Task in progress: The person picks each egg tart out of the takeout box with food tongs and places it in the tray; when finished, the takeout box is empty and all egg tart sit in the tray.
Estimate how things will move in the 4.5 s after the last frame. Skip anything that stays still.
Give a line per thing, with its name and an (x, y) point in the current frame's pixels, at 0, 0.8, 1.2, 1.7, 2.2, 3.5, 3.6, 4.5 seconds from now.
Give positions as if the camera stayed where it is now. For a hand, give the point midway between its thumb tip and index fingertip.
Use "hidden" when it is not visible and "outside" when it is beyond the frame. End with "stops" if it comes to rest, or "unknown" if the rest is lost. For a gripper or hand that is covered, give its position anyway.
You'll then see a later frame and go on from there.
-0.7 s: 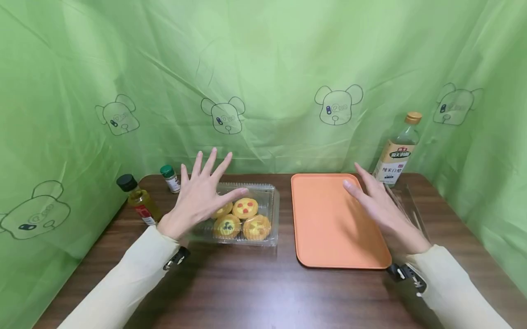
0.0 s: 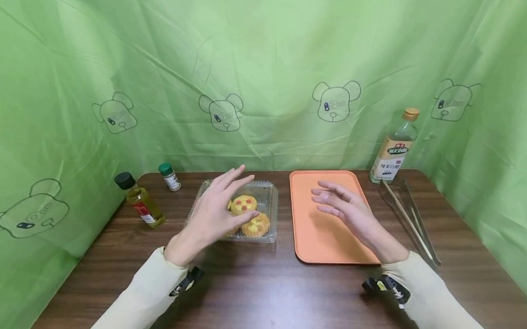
left hand: (253, 196) (265, 231) (266, 239) (265, 243) (265, 245) (261, 241) stops
right hand: (321, 190) (285, 225) (279, 233) (275, 238) stops

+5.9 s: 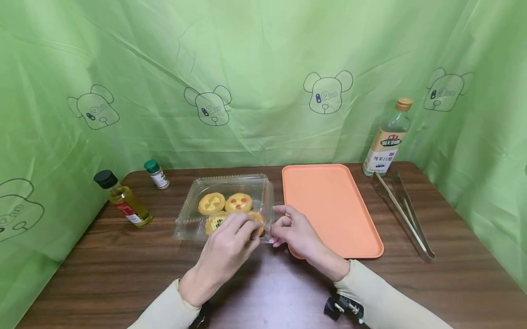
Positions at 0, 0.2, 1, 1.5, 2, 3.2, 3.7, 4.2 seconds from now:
clear plastic takeout box: (225, 209) (226, 208) (234, 206) (239, 201) (241, 201) (246, 200) (240, 211) (239, 213)
left hand: (253, 229) (240, 225) (207, 215) (198, 215) (199, 220) (185, 187) (181, 152) (183, 131)
right hand: (268, 221) (269, 218) (273, 214) (278, 211) (278, 210) (285, 212) (286, 212) (285, 223)

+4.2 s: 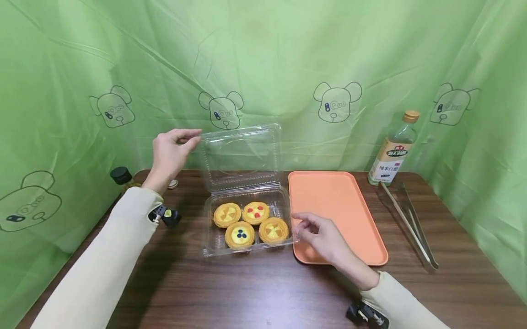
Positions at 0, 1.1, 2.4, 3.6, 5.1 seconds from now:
clear plastic takeout box: (247, 214) (241, 226) (243, 225) stops
left hand: (197, 133) (208, 158) (213, 173) (208, 203) (208, 208)
right hand: (292, 226) (283, 250) (284, 248) (287, 246) (294, 239)

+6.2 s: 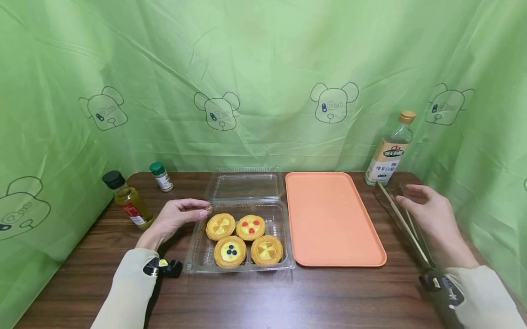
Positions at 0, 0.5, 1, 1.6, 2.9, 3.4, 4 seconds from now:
metal food tongs: (406, 224) (406, 224) (405, 223) (406, 223) (379, 184) (336, 188) (300, 206)
right hand: (404, 191) (407, 202) (407, 212) (412, 222) (397, 196) (354, 195) (318, 214)

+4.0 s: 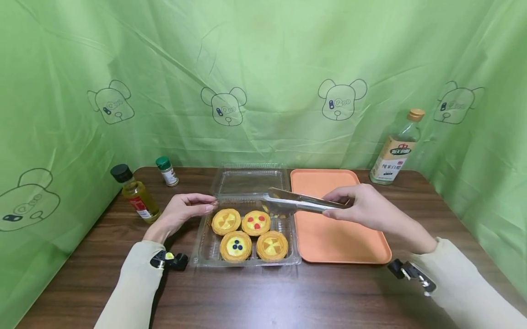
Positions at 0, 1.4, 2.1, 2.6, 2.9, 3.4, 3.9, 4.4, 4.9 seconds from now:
metal food tongs: (308, 203) (293, 214) (286, 218) (288, 216) (290, 210) (301, 192) (317, 174) (331, 175) (338, 181)
egg tart with red topping: (256, 223) (256, 223) (254, 222) (254, 220) (253, 212) (262, 190) (280, 167) (295, 166) (307, 173)
right hand: (324, 211) (308, 221) (300, 224) (302, 224) (306, 217) (317, 201) (333, 184) (341, 182) (348, 187)

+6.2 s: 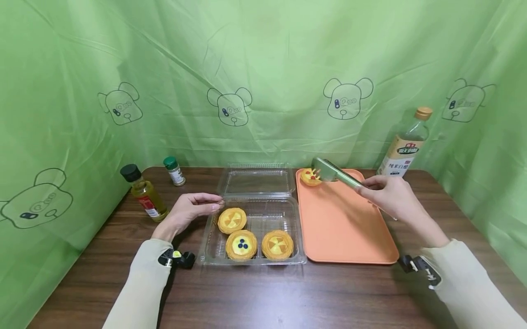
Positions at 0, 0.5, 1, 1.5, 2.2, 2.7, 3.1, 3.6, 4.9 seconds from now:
metal food tongs: (347, 179) (322, 189) (296, 203) (275, 216) (266, 218) (262, 219) (262, 219) (265, 218) (305, 191)
egg tart with yellow topping: (232, 220) (232, 220) (232, 220) (232, 220) (232, 220) (231, 221) (231, 221) (234, 218) (267, 179)
right hand: (359, 189) (336, 199) (310, 212) (291, 221) (280, 222) (276, 225) (274, 227) (278, 225) (321, 203)

